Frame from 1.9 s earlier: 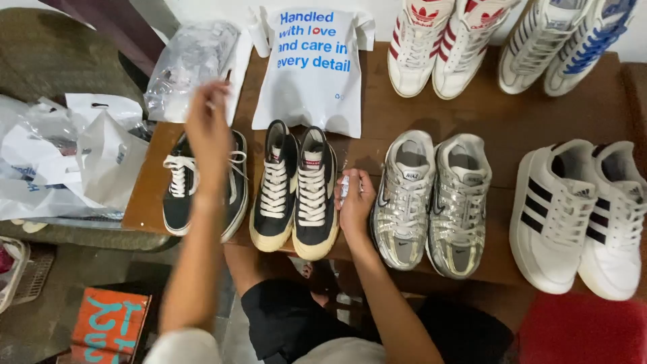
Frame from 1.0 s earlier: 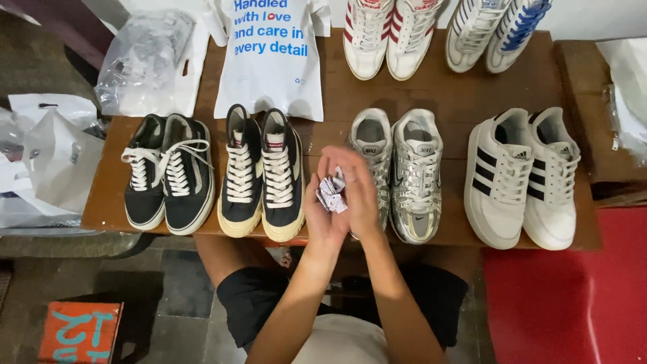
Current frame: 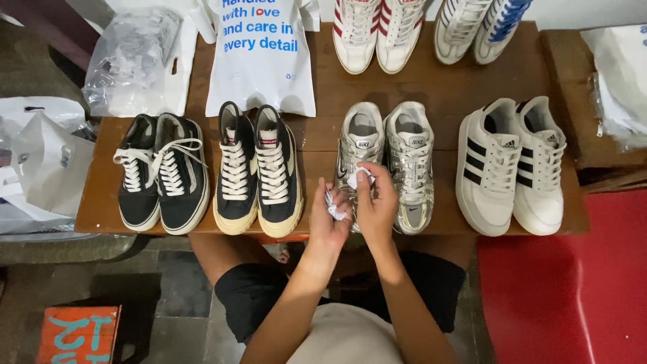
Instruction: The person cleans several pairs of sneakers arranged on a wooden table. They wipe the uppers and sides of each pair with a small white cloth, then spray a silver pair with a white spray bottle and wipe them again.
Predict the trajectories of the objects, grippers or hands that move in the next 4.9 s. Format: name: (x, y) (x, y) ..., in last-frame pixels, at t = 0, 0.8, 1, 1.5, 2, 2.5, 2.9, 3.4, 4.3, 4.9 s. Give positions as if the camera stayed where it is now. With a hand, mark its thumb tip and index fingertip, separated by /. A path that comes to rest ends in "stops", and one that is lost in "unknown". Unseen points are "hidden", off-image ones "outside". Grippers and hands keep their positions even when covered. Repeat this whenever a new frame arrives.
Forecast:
bunch of small white sachets: (335, 206) (313, 212) (313, 212) (319, 197) (327, 193) (326, 192) (327, 193) (328, 195) stops
white Adidas sneaker with black stripes: (488, 166) (488, 166) (488, 166) (488, 166) (488, 166) (488, 166) (488, 166) (488, 166) (501, 180) (482, 159)
white Adidas sneaker with black stripes: (540, 166) (540, 166) (540, 166) (540, 166) (540, 166) (540, 166) (540, 166) (540, 166) (556, 163) (548, 155)
silver Nike sneaker: (361, 157) (361, 157) (361, 157) (361, 157) (361, 157) (359, 167) (359, 165) (361, 168) stops
left hand: (320, 179)/(329, 186) (306, 189)/(319, 191) (305, 183)/(319, 192) (312, 174)/(322, 175) (321, 171)/(327, 160) (325, 172)/(327, 157) (331, 174)/(334, 163) (332, 177)/(336, 167) (336, 177)/(339, 167) (341, 175)/(344, 162)
right hand: (363, 172)/(359, 165) (316, 205)/(309, 200) (318, 210)/(308, 203) (441, 184)/(453, 166) (424, 186)/(434, 165) (414, 187)/(432, 158) (414, 186)/(432, 157) (414, 183)/(437, 155) (528, 137)/(540, 135) (406, 155)/(433, 128)

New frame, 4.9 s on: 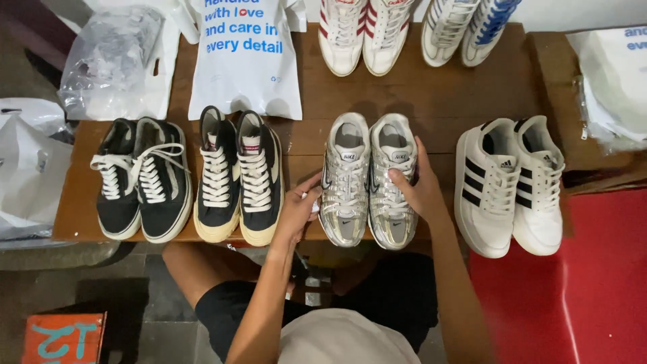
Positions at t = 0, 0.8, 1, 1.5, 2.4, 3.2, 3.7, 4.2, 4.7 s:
bunch of small white sachets: (314, 206) (308, 193) (307, 191) (308, 190) (308, 191) (309, 191) (309, 190) (310, 189) (308, 204)
white Adidas sneaker with red stripes: (341, 28) (341, 28) (337, 26) (342, 53) stops
white Adidas sneaker with red stripes: (385, 28) (378, 29) (377, 29) (385, 55) stops
blue-striped sneaker with white laces: (447, 27) (447, 27) (447, 27) (447, 27) (447, 27) (437, 22) (452, 61) stops
blue-striped sneaker with blue laces: (488, 27) (488, 27) (488, 27) (488, 27) (488, 27) (472, 37) (490, 65) (486, 64) (491, 58)
left hand: (322, 187)/(325, 173) (307, 174)/(313, 169) (308, 173)/(313, 169) (309, 173)/(316, 171) (311, 173)/(316, 171) (311, 175)/(317, 173) (312, 174)/(318, 173) (312, 173)/(319, 172) (310, 186)/(317, 182)
right hand: (387, 168)/(416, 137) (368, 0)/outside (356, 15)/outside (356, 27)/outside outside (459, 10)/outside (464, 51)/(467, 31) (464, 49)/(466, 21) (351, 150)/(348, 117)

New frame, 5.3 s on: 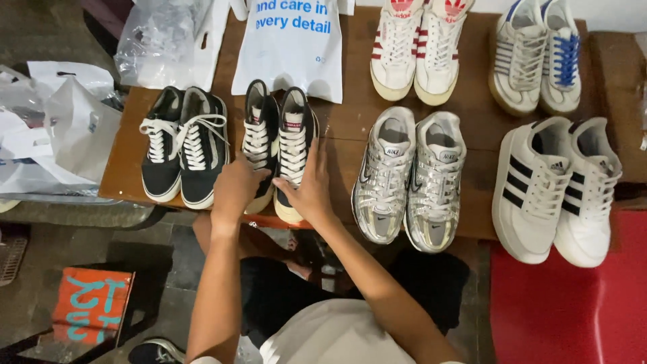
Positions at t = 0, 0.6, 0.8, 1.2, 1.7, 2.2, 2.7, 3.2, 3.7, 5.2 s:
bunch of small white sachets: hidden hidden hidden hidden (129, 188) (310, 207) (369, 215) (385, 231) (408, 223) (390, 223)
small white sachet: hidden hidden hidden hidden hidden hidden (411, 195) (617, 144) hidden hidden
left hand: (267, 173)/(249, 166) (222, 163)/(188, 158) (182, 158)/(153, 160) (179, 180)/(154, 183) (136, 164)/(138, 159) (298, 190)/(314, 196) (361, 189)/(376, 203) (383, 196)/(394, 215) (407, 191)/(426, 201) (385, 191)/(405, 205)
right hand: (275, 180)/(315, 137) (254, 193)/(265, 155) (182, 200)/(206, 151) (193, 196)/(198, 147) (176, 199)/(178, 165) (314, 211)/(308, 199) (424, 201)/(418, 192) (627, 145)/(630, 131) (465, 202)/(459, 194) (487, 161)/(487, 153)

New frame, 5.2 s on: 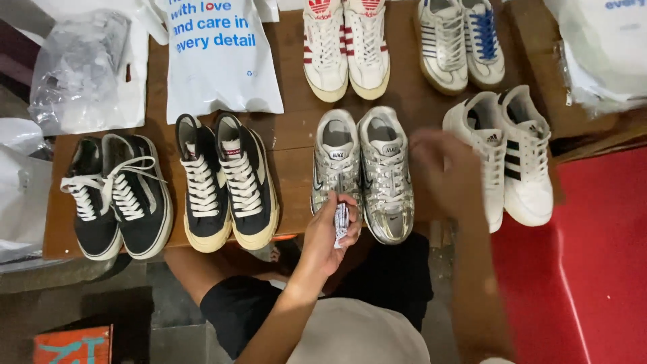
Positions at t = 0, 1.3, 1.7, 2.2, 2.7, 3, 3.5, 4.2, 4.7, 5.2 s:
bunch of small white sachets: (341, 222) (332, 228) (333, 219) (330, 220) (329, 217) (322, 219) (290, 214) (281, 220) (256, 208) (254, 222)
small white sachet: hidden hidden hidden (379, 160) (343, 124) (329, 124) stops
left hand: (330, 192)/(352, 202) (330, 213)/(340, 212) (333, 206)/(338, 194) (330, 208)/(337, 197) (325, 204)/(332, 205) (316, 200)/(323, 208) (282, 202)/(297, 210) (267, 207)/(283, 209) (249, 201)/(268, 207) (235, 203)/(243, 190)
right hand: (415, 146)/(413, 138) (390, 123)/(391, 116) (343, 219)/(333, 208) (383, 159)/(387, 153) (348, 137)/(349, 123) (318, 211)/(312, 201) (290, 222)/(289, 204) (237, 132)/(232, 123) (236, 169)/(231, 165) (231, 168)/(222, 162)

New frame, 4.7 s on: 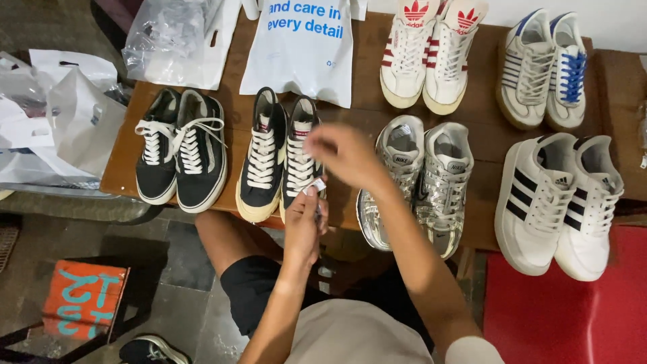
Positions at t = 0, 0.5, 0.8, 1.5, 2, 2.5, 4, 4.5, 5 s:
bunch of small white sachets: (315, 194) (308, 207) (309, 205) (303, 187) (175, 121) hidden (131, 92) (151, 104) (226, 127)
left hand: (310, 185)/(327, 196) (296, 184)/(303, 174) (307, 195)/(301, 197) (302, 184)/(300, 186) (166, 119)/(170, 118) (152, 88)/(162, 89) (120, 83)/(128, 75) (152, 97)/(160, 88) (134, 70)/(141, 72)
right hand: (309, 152)/(304, 147) (306, 150)/(300, 143) (264, 92)/(257, 95) (305, 192)/(299, 175) (482, 173)/(479, 165) (489, 198)/(483, 191) (476, 201)/(470, 193) stops

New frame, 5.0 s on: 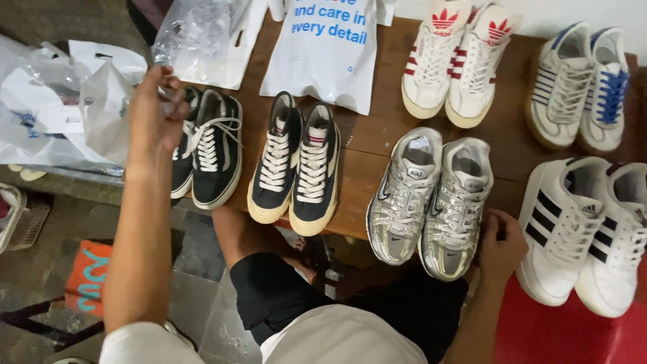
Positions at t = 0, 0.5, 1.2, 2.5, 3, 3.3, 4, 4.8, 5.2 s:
bunch of small white sachets: (244, 129) (335, 166) (383, 191) (367, 214) (382, 199) (401, 202) (400, 212) (365, 185) (368, 184)
left hand: (161, 69)/(167, 71) (326, 161)/(348, 129) (373, 187)/(384, 179) (368, 202)/(379, 190) (383, 196)/(395, 176) (403, 206)/(406, 177) (400, 214)/(406, 187) (368, 197)/(373, 175) (368, 188)/(376, 172)
right hand: (495, 218)/(491, 211) (463, 202)/(459, 194) (400, 188)/(393, 183) (611, 48)/(603, 40) (466, 160)/(458, 141) (415, 202)/(421, 187) (410, 214)/(412, 208) outside (627, 82)/(628, 72)

